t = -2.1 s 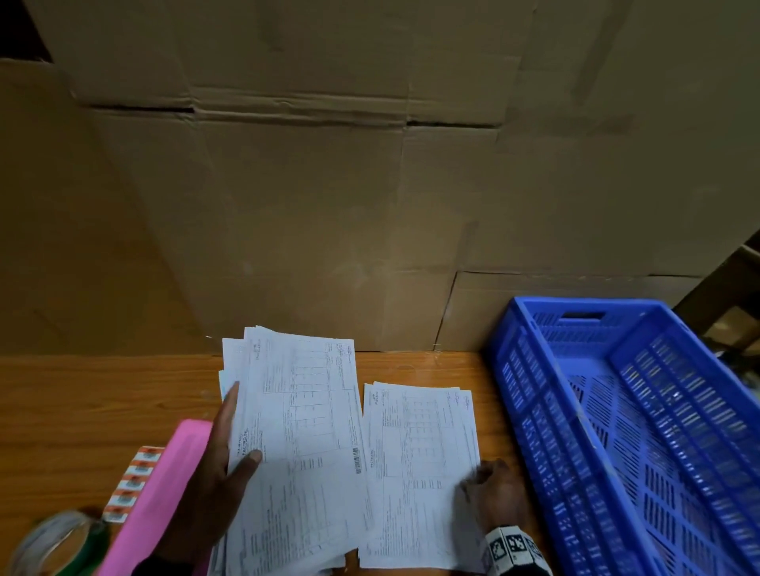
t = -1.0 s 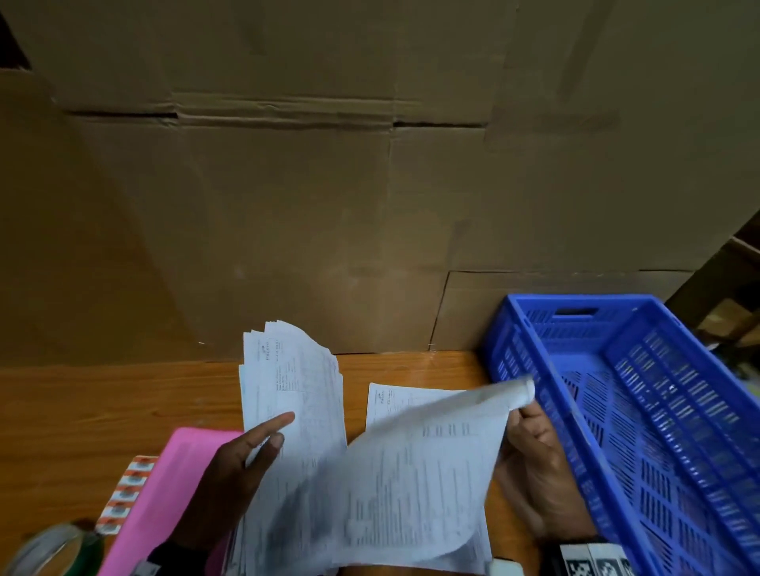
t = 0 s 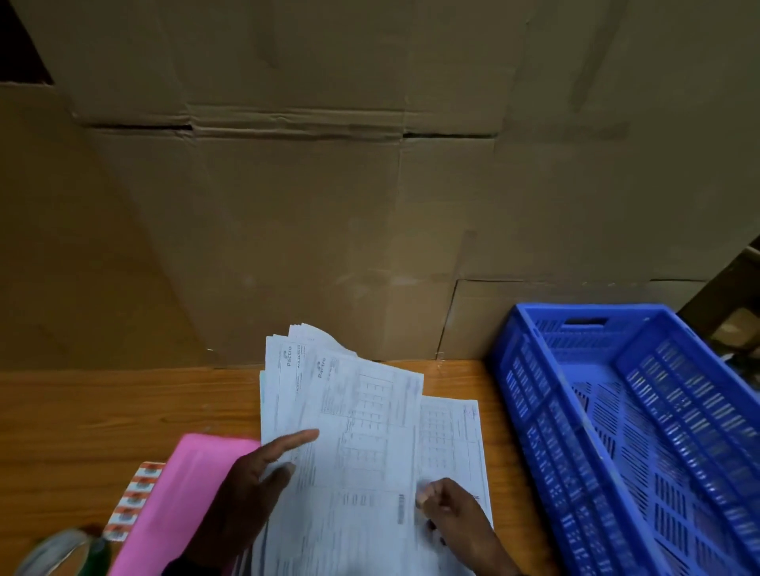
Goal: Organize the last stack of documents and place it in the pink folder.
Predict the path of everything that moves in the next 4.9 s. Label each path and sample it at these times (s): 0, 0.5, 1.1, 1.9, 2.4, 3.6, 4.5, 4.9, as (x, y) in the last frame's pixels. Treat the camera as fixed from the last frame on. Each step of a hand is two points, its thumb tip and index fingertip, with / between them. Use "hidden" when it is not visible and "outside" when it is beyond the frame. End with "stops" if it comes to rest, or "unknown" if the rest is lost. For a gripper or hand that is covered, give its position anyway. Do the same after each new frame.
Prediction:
stack of printed documents: (315, 457) (312, 471) (304, 473) (293, 465) (294, 467) (311, 468) (295, 481) (298, 473)
printed paper sheet: (356, 475) (324, 478) (316, 479) (301, 478) (303, 479) hidden hidden hidden
printed paper sheet: (451, 463) (451, 463) (436, 489) (452, 479) (456, 481) (329, 477) (297, 492) (302, 486)
printed paper sheet: hidden hidden hidden hidden hidden (435, 489) (443, 485) (463, 451)
left hand: (298, 460)/(314, 424) (284, 466)/(287, 426) (274, 468)/(277, 425) (270, 460)/(285, 428) (276, 456)/(287, 427) (296, 459)/(270, 401) (272, 476)/(258, 410) (269, 468)/(285, 433)
right hand: (417, 495)/(431, 504) (450, 510)/(511, 484) (474, 502)/(497, 492) (508, 468)/(515, 474) (508, 474)/(515, 483) (448, 490)/(470, 478) (488, 518)/(495, 508) (504, 463)/(507, 458)

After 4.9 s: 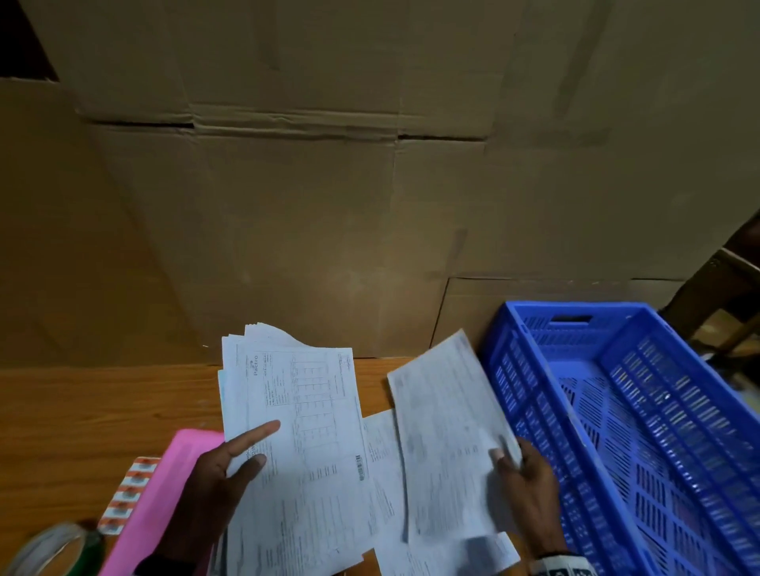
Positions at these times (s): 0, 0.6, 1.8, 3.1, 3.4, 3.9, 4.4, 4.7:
stack of printed documents: (294, 461) (316, 458) (294, 458) (359, 501) (402, 443) (420, 471) (407, 439) (414, 467)
printed paper sheet: (454, 442) (360, 433) hidden hidden hidden hidden hidden hidden
printed paper sheet: (398, 511) (398, 511) (443, 420) hidden hidden hidden hidden hidden
left hand: (267, 455)/(281, 423) (309, 441)/(300, 407) (278, 434)/(290, 415) (307, 507)/(308, 477) (348, 465)/(343, 438) (377, 471)/(355, 429) (379, 440)/(361, 416) (377, 448)/(358, 409)
right hand: (493, 453)/(495, 448) (408, 445)/(406, 435) (490, 425)/(477, 409) (403, 508)/(416, 472) (441, 474)/(462, 443) (450, 483)/(473, 449) (437, 453)/(451, 433) (463, 458)/(472, 418)

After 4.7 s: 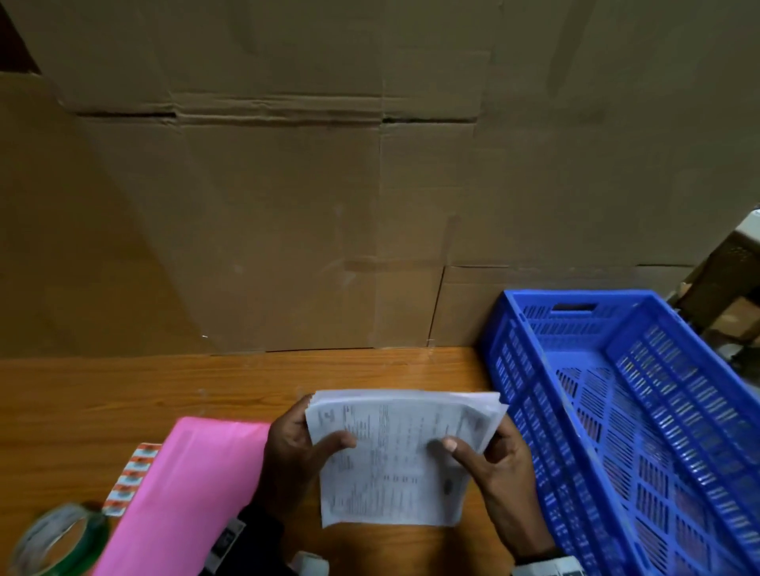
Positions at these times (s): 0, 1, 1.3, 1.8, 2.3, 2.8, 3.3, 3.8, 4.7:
stack of printed documents: (398, 455) (400, 463) (401, 441) (404, 442) (400, 461) (402, 449) (405, 437) (405, 456) (406, 462)
left hand: (361, 435)/(344, 397) (375, 465)/(356, 431) (371, 457)/(353, 434) (359, 436)/(359, 426) (349, 454)/(347, 437) (347, 427)/(338, 396) (350, 410)/(356, 402) (358, 423)/(344, 384) (350, 421)/(359, 409)
right hand: (446, 446)/(459, 407) (438, 451)/(444, 441) (435, 463)/(442, 442) (443, 449)/(445, 432) (446, 468)/(458, 452) (450, 444)/(463, 419) (454, 429)/(456, 411) (455, 433)/(472, 404) (451, 454)/(461, 426)

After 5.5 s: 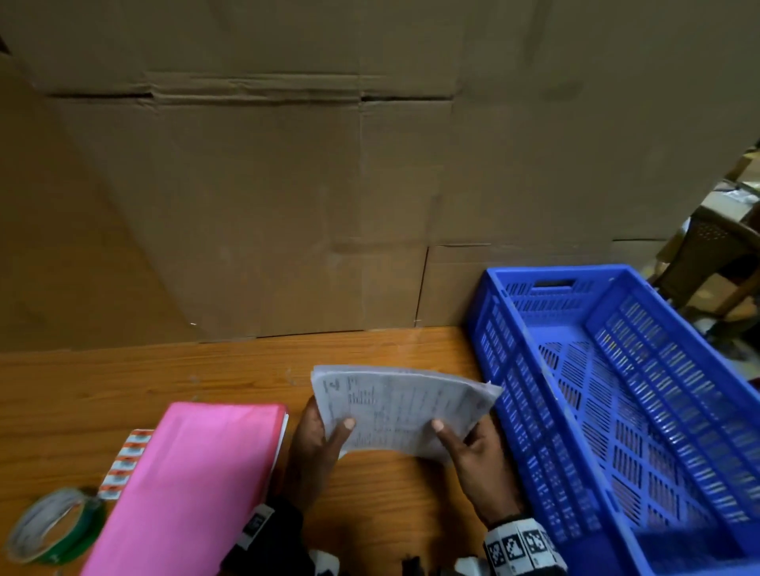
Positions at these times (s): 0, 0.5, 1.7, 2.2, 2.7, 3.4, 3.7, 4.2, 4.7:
stack of printed documents: (398, 411) (396, 392) (402, 419) (404, 422) (408, 427) (408, 430) (411, 426) (404, 422) (399, 413)
left hand: (352, 419)/(346, 400) (344, 408)/(346, 401) (348, 397)/(354, 385) (351, 393)/(348, 377) (347, 359)/(359, 358) (352, 363)/(353, 353) (363, 414)/(360, 392) (359, 407)/(357, 397) (354, 413)/(356, 404)
right hand: (436, 423)/(447, 399) (438, 416)/(438, 397) (450, 413)/(456, 395) (457, 419)/(465, 396) (478, 374)/(478, 370) (454, 422)/(457, 408) (459, 415)/(463, 398) (447, 417)/(462, 390) (441, 425)/(446, 402)

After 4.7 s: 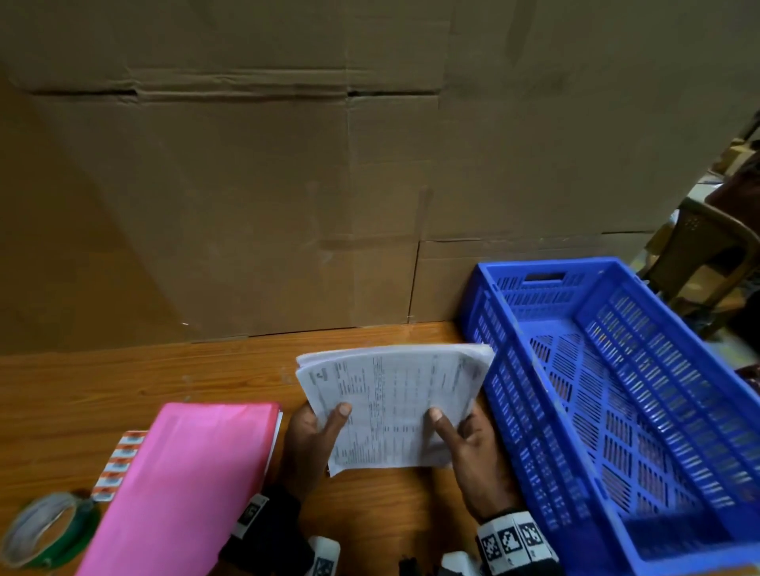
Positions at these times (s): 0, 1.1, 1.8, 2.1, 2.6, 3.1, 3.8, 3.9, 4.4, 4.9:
stack of printed documents: (392, 407) (389, 404) (354, 437) (367, 393) (387, 428) (390, 427) (390, 432) (391, 432) (391, 430) (387, 427)
left hand: (347, 408)/(348, 399) (344, 422)/(348, 409) (302, 441)/(298, 411) (313, 431)/(308, 407) (334, 430)/(329, 411) (340, 418)/(330, 396) (317, 366)/(333, 363) (317, 370)/(334, 365) (346, 426)/(323, 383) (336, 422)/(336, 412)
right hand: (433, 418)/(438, 395) (428, 428)/(428, 415) (392, 432)/(390, 408) (410, 417)/(407, 401) (433, 430)/(430, 427) (436, 434)/(441, 413) (438, 433)/(440, 418) (439, 433)/(440, 418) (439, 435)/(444, 415) (431, 434)/(433, 420)

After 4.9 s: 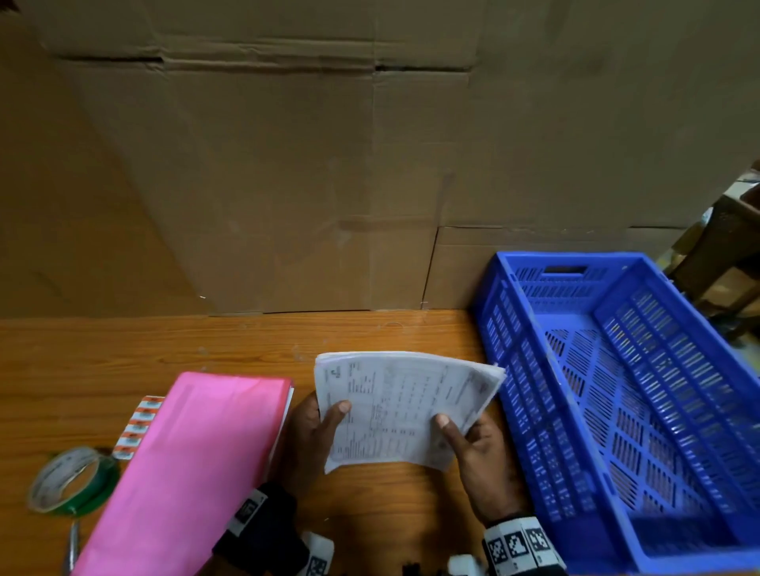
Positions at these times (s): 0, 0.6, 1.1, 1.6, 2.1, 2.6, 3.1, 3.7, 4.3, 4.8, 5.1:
stack of printed documents: (399, 409) (369, 428) (373, 488) (331, 515) (295, 461) (296, 469) (305, 459) (356, 435) (338, 434) (325, 438) (313, 448)
pink folder: (192, 475) (192, 475) (183, 476) (165, 469) (159, 465) (158, 463) (173, 457) (221, 438) (194, 446) stops
left hand: (349, 401)/(349, 391) (315, 421)/(320, 406) (243, 511)/(242, 464) (205, 493)/(207, 466) (216, 544)/(225, 485) (206, 570)/(202, 504) (211, 563)/(231, 501) (271, 504)/(279, 461) (254, 537)/(268, 524) (255, 528)/(265, 525) (254, 551)/(272, 521)
right hand: (442, 419)/(444, 405) (408, 428)/(404, 404) (410, 470)/(400, 450) (358, 478)/(345, 461) (330, 450)/(330, 434) (325, 469)/(325, 459) (326, 488)/(327, 472) (380, 467)/(375, 454) (365, 462)/(361, 456) (341, 472)/(342, 464) (334, 474)/(333, 459)

